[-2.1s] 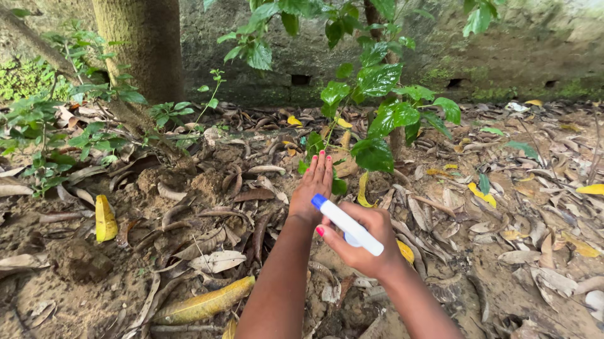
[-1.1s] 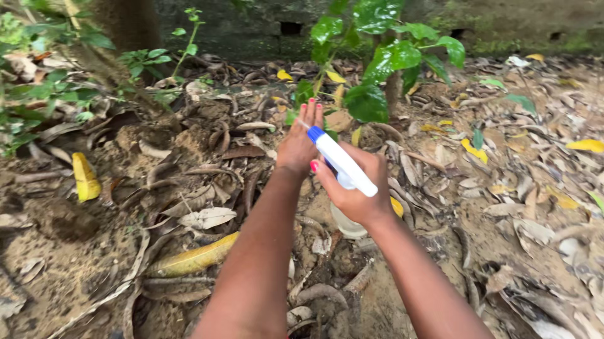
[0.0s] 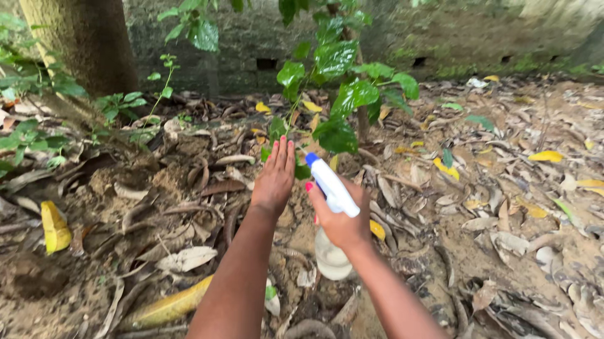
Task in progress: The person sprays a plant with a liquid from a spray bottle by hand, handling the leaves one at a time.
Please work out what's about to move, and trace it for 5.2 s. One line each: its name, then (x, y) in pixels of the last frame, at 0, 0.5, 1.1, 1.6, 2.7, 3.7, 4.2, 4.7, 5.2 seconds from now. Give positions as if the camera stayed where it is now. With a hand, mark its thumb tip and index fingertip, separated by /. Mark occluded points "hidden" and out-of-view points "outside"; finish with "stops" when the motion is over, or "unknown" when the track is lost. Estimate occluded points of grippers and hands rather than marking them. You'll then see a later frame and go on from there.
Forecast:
clear spray bottle with white and blue trigger head: (333, 212) (343, 213) (342, 206) (352, 200) (376, 189) (440, 170) (431, 182) (416, 180) (359, 198)
left hand: (280, 175)/(290, 142) (279, 175)/(289, 142) (277, 176)/(290, 143) (279, 174)/(289, 143) (279, 176)/(291, 142) (271, 173)/(286, 138) (267, 176)/(287, 143) (274, 175)/(287, 144) (273, 176)/(290, 143)
right hand: (311, 187)/(314, 188) (324, 181)/(328, 186) (327, 183)/(329, 181) (328, 181)/(343, 168) (364, 161)/(388, 152) (415, 140)/(446, 139) (414, 144)/(438, 144) (411, 144)/(421, 134) (347, 165)/(355, 162)

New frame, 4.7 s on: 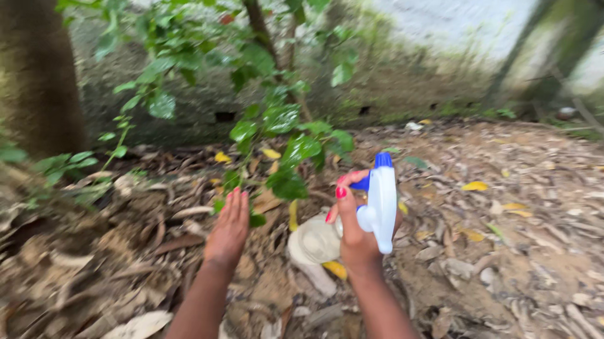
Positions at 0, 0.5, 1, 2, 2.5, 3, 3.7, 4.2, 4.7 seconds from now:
clear spray bottle with white and blue trigger head: (351, 221) (309, 240) (309, 248) stops
right hand: (343, 190)/(351, 181) (296, 210)/(303, 207) (296, 217)/(300, 214) (296, 220)/(299, 212) (294, 219)/(300, 220) (294, 219)/(301, 203) (294, 219)/(300, 220) (295, 220)/(301, 221) (299, 219)/(305, 208)

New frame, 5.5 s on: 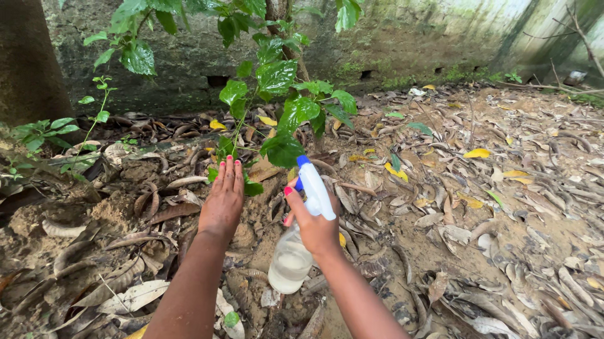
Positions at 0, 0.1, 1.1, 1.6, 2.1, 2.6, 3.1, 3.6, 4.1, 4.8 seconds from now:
right hand: (288, 193)/(291, 184) (285, 190)/(288, 185) (291, 194)/(294, 182) (295, 193)/(297, 191) (292, 196)/(295, 188) (297, 196)/(298, 194) (302, 193)/(303, 188) (311, 188)/(311, 182) (302, 190)/(304, 186) (305, 192)/(306, 184)

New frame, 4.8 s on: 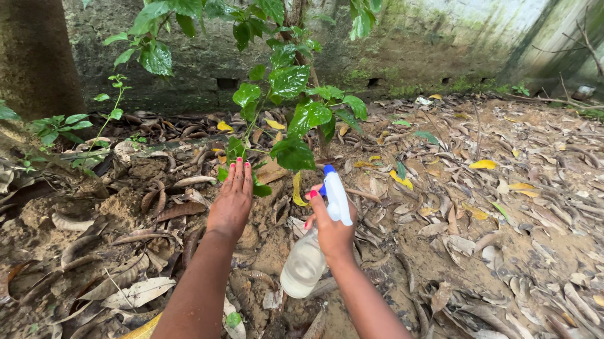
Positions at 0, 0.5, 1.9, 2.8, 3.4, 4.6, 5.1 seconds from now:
clear spray bottle with white and blue trigger head: (313, 234) (316, 234) (312, 257) (313, 253) (321, 243) (320, 233) (319, 234)
left hand: (221, 196)/(249, 164) (223, 199)/(247, 163) (215, 194)/(238, 163) (219, 192)/(237, 159) (225, 194)/(238, 162) (232, 200)/(249, 169) (229, 200)/(250, 171)
right hand: (314, 197)/(315, 189) (311, 200)/(313, 197) (286, 234)/(288, 232) (283, 231)/(287, 229) (313, 206)/(316, 209) (322, 196)/(325, 197) (323, 197)/(327, 193)

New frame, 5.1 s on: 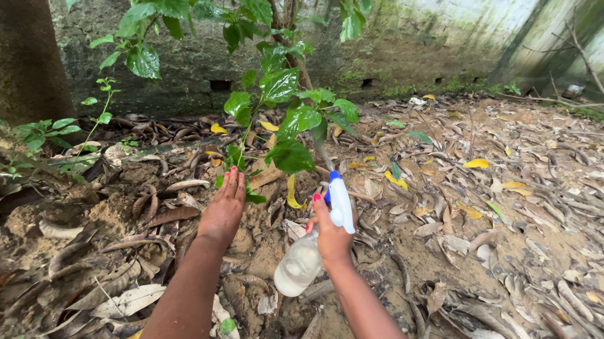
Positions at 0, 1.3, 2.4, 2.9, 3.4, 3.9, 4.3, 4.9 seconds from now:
clear spray bottle with white and blue trigger head: (312, 237) (314, 258) (317, 259) (323, 259) (321, 261) (318, 257) (318, 250) (307, 246)
right hand: (316, 200)/(321, 195) (306, 215)/(308, 219) (312, 213)/(311, 216) (315, 219)/(317, 226) (310, 222)/(313, 219) (306, 218)/(310, 222) (309, 214)/(312, 210) (293, 214)/(293, 207)

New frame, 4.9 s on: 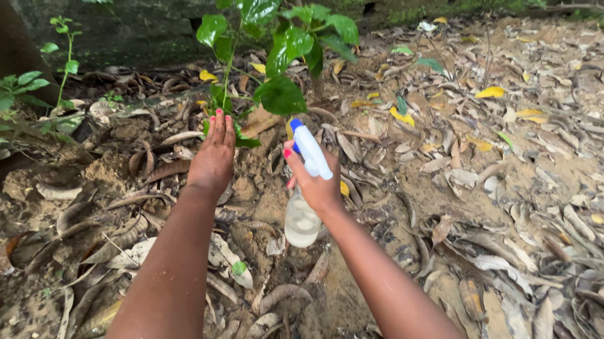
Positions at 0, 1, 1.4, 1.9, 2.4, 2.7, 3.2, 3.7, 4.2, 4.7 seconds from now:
clear spray bottle with white and blue trigger head: (306, 186) (292, 149) (285, 151) (301, 161) (312, 163) (309, 158) (315, 140) (326, 142) (355, 135) (361, 120)
leafy green plant branch: (224, 91) (219, 87) (219, 87) (221, 87) (221, 87) (219, 83) (176, 37) (179, 25) stops
left hand: (207, 153)/(231, 119) (211, 153)/(227, 117) (213, 154)/(227, 118) (209, 152)/(229, 116) (211, 155)/(226, 114) (219, 152)/(225, 111) (199, 109)/(176, 53) (265, 29)/outside (368, 78)/outside (347, 172)/(357, 119)
right hand: (288, 154)/(288, 147) (282, 120)/(288, 116) (264, 125)/(264, 112) (297, 114)/(298, 103) (311, 124)/(313, 123) (309, 119)/(310, 109) (320, 96)/(319, 76) (333, 89)/(333, 68) (383, 79)/(384, 53) (379, 68)/(386, 33)

